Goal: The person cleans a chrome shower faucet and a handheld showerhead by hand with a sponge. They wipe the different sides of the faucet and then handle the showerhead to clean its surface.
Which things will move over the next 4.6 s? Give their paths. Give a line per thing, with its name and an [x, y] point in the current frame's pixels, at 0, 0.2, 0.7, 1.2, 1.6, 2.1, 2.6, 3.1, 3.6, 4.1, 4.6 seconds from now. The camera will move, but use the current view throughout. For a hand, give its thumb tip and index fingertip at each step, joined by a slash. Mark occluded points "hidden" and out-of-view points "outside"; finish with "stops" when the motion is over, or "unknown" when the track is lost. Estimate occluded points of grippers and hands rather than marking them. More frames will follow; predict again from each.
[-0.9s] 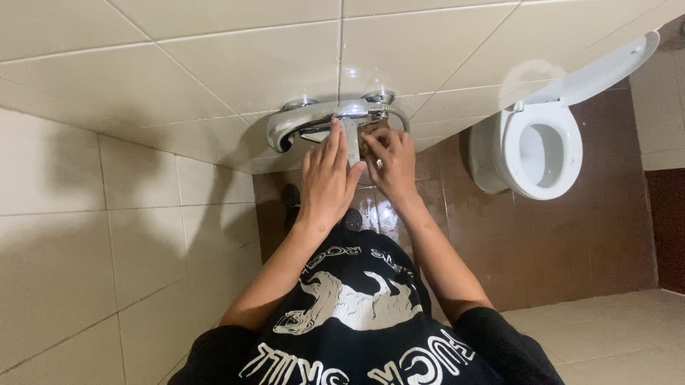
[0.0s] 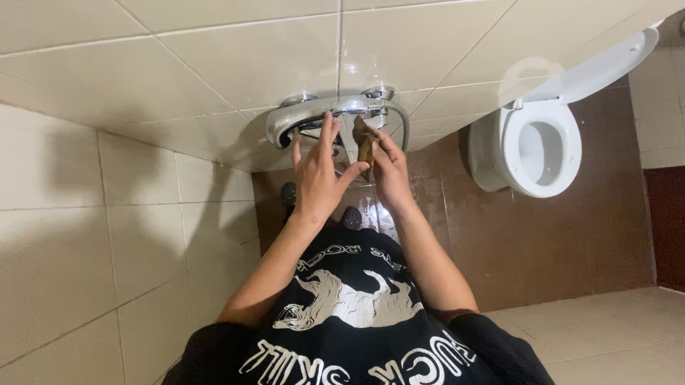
brown sponge: [365, 144] [363, 147] [341, 152] [343, 149] [346, 171] [341, 182] [347, 154] [355, 158] [338, 165] [356, 109] [395, 91]
chrome faucet lever handle: [349, 138] [349, 138] [349, 138] [349, 138] [349, 138] [349, 138] [349, 138] [349, 138] [319, 123] [332, 108] [373, 82]
left hand: [369, 168]/[323, 114] [367, 173]/[322, 117] [336, 181]/[318, 140] [324, 180]/[326, 149] [341, 190]/[336, 163] [344, 190]/[342, 178] [337, 164]/[332, 142] [345, 171]/[349, 154] [318, 153]/[323, 146] [335, 123]/[338, 120] [314, 94]/[315, 85]
right hand: [373, 145]/[365, 128] [367, 142]/[359, 123] [350, 167]/[344, 149] [351, 161]/[348, 126] [353, 187]/[344, 155] [346, 184]/[334, 171] [352, 171]/[353, 138] [348, 181]/[358, 145] [345, 171]/[335, 158] [358, 129]/[352, 117] [381, 107]/[380, 103]

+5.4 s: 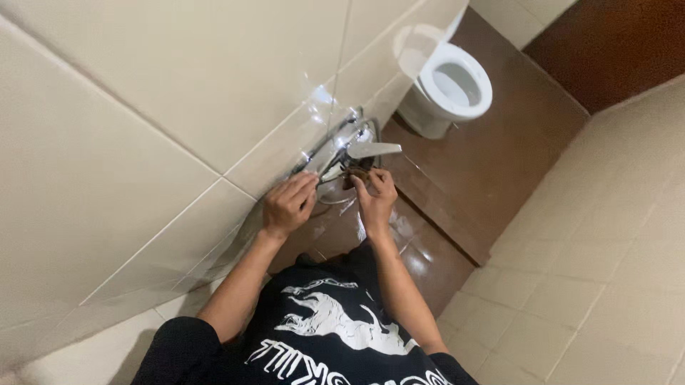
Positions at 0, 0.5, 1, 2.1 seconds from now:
brown sponge: [359, 174] [343, 175] [331, 179] [391, 158]
left hand: [312, 189]/[316, 180] [316, 188]/[319, 176] [309, 198]/[315, 184] [361, 199]/[377, 171]
right hand: [354, 179]/[366, 173] [340, 184]/[342, 168] [329, 190]/[331, 170] [391, 176]/[404, 150]

